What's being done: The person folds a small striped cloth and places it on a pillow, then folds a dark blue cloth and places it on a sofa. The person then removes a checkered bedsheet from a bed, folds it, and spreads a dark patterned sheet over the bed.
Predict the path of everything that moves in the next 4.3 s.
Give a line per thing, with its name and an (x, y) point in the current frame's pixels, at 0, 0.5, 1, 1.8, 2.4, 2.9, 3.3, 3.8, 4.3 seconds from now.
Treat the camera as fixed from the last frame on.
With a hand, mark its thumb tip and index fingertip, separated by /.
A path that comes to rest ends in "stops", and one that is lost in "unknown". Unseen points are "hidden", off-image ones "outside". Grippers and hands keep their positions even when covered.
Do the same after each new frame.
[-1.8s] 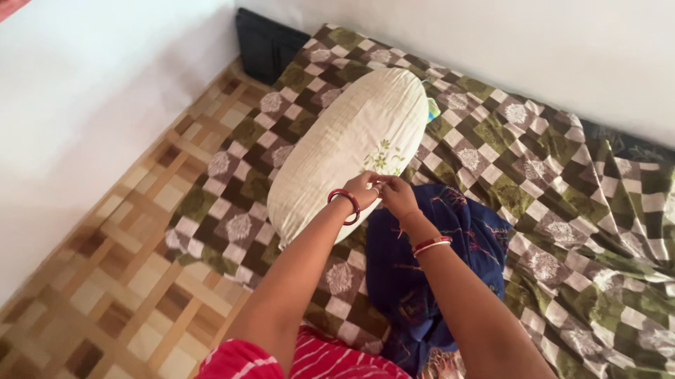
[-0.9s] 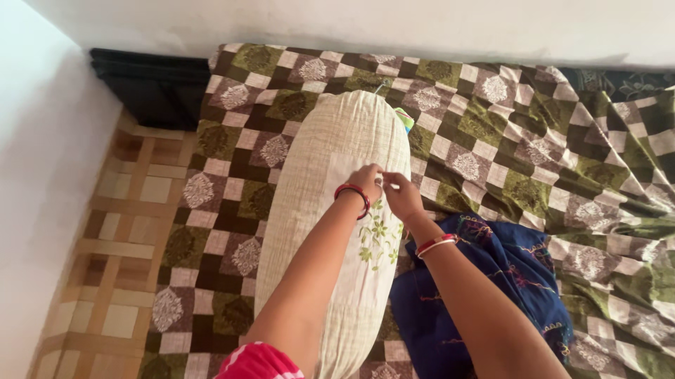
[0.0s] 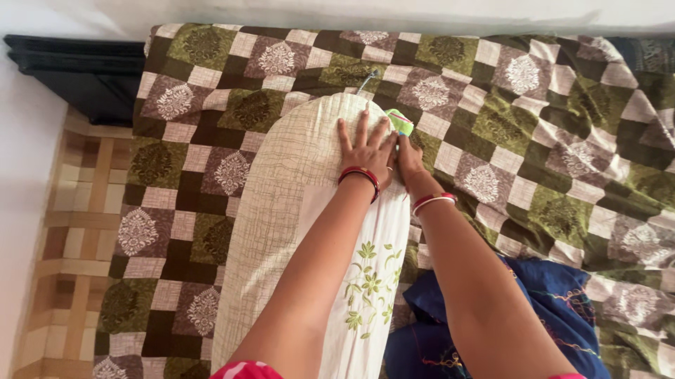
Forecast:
cream bolster pillow: (311, 247) (311, 247) (311, 247) (311, 247) (326, 281) (336, 310) (408, 354) outside outside
small green and blue striped cloth: (400, 122) (404, 130) (381, 133) (315, 256) (311, 254) (311, 277) (396, 323) outside outside
left hand: (389, 162)/(393, 132) (386, 159)/(391, 121) (400, 159)/(376, 116) (280, 258)/(234, 222) (273, 262)/(236, 261) (255, 281)/(244, 286) (321, 325)/(285, 310) outside outside
right hand: (402, 141)/(396, 144) (415, 132)/(425, 128) (383, 167)/(384, 152) (375, 243)/(400, 233) (385, 273)/(390, 276) (425, 291)/(421, 293) (560, 336)/(550, 331) outside outside

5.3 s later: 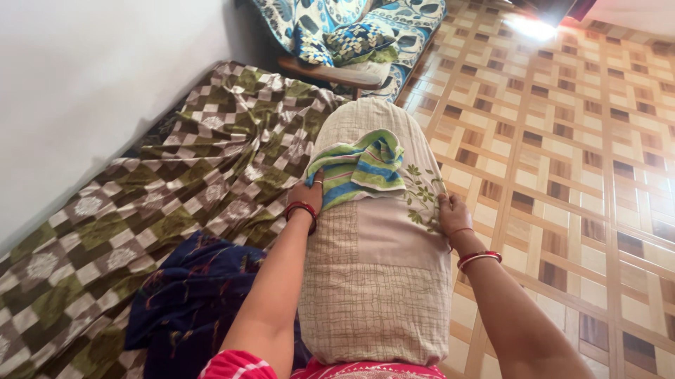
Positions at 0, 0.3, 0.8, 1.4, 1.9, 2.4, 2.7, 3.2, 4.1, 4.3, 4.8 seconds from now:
cream bolster pillow: (374, 226) (407, 201) (445, 176) (469, 140) (487, 115) (477, 95) (467, 77) (445, 59) (405, 43) (395, 34) (367, 24)
small green and blue striped cloth: (359, 168) (385, 148) (422, 131) (459, 103) (475, 80) (460, 62) (449, 45) (424, 31) (379, 17) (368, 5) outside
left hand: (322, 169)/(310, 186) (364, 143)/(351, 164) (416, 113)/(400, 134) (451, 71)/(434, 90) (475, 45)/(459, 64) (467, 28)/(452, 46) (455, 9)/(441, 30) outside/(419, 16) outside/(382, 3) outside outside
right hand: (440, 195)/(444, 202) (473, 171)/(475, 180) (511, 147)/(512, 156) (538, 115)/(538, 126) (555, 82)/(552, 93) (537, 52)/(536, 61) (521, 32)/(520, 41) (491, 8)/(491, 17) outside outside outside

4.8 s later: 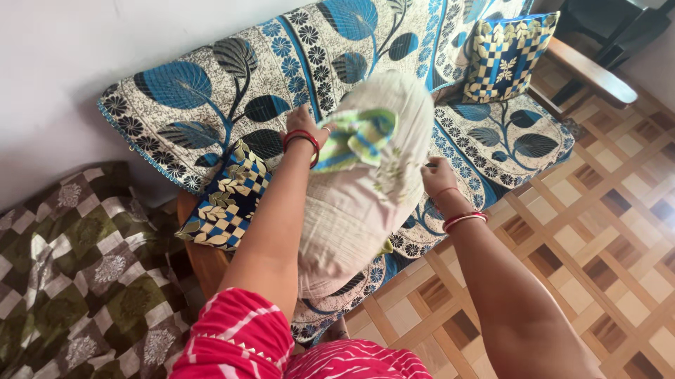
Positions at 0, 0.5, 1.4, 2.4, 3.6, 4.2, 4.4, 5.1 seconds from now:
left hand: (334, 127)/(304, 105) (328, 149)/(305, 132) (283, 272)/(261, 262) outside outside outside outside outside
right hand: (422, 168)/(430, 161) (377, 168)/(376, 163) (308, 241)/(302, 235) outside outside outside outside outside

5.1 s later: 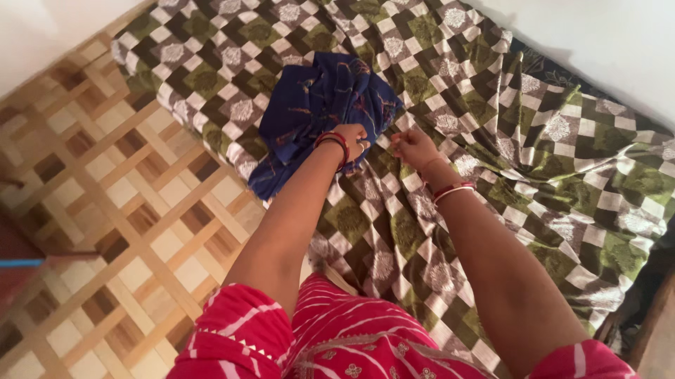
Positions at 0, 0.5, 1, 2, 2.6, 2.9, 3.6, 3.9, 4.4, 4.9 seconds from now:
dark blue embroidered cloth: (325, 116) (325, 116) (328, 126) (356, 120) (467, 157) (522, 247) outside outside outside outside
left hand: (367, 145)/(363, 138) (322, 123)/(318, 114) (314, 128)/(299, 105) (362, 83)/(343, 88) (478, 139)/(476, 113) (556, 237)/(557, 202) outside outside outside outside
right hand: (399, 140)/(393, 139) (354, 141)/(354, 141) (349, 152)/(367, 147) (378, 112)/(379, 117) (469, 172)/(506, 168) (539, 273)/(598, 277) outside outside outside outside

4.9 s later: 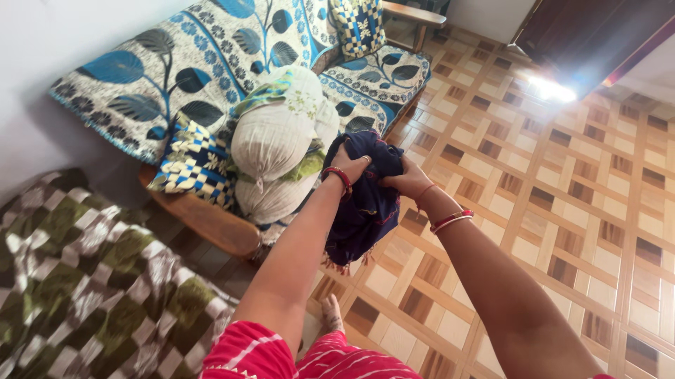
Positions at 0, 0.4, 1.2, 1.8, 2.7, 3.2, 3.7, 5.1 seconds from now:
dark blue embroidered cloth: (364, 195) (373, 139) (384, 89) (370, 47) (360, 68) (360, 68) (360, 68) hidden
left hand: (368, 159)/(344, 142) (378, 106)/(359, 93) (387, 53)/(366, 50) (375, 0)/(356, 1) (331, 28)/(322, 36) (286, 70)/(281, 77) (224, 177)/(218, 185) outside
right hand: (380, 182)/(385, 160) (387, 124)/(395, 109) (403, 61)/(407, 60) (388, 19)/(392, 20) (341, 25)/(336, 28) (303, 62)/(295, 67) (258, 155)/(249, 161) outside

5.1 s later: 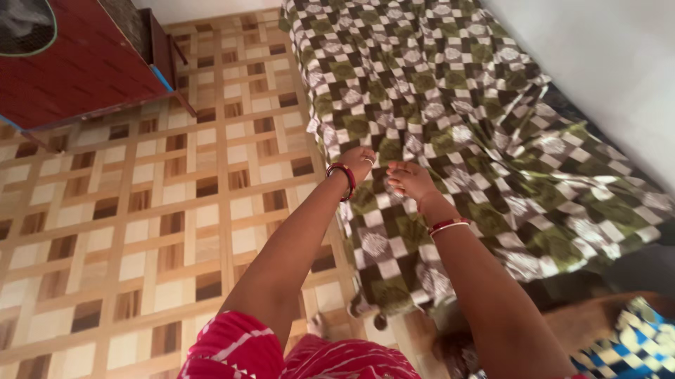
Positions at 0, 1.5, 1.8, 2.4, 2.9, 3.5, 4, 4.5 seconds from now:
green checkered bedsheet: (443, 126) (443, 126) (443, 126) (443, 126) (443, 126) (443, 126) (400, 135) (399, 143)
left hand: (373, 158)/(374, 156) (354, 48)/(356, 51) (364, 49)/(365, 52) (374, 55)/(375, 57) (357, 62)/(361, 66) (321, 78)/(326, 77) (309, 89)/(315, 97) (321, 82)/(331, 86)
right hand: (394, 172)/(391, 167) (365, 57)/(365, 59) (364, 52)/(365, 54) (379, 64)/(380, 67) (359, 87)/(361, 90) (331, 131)/(333, 133) (334, 171)/(335, 173) (351, 157)/(356, 153)

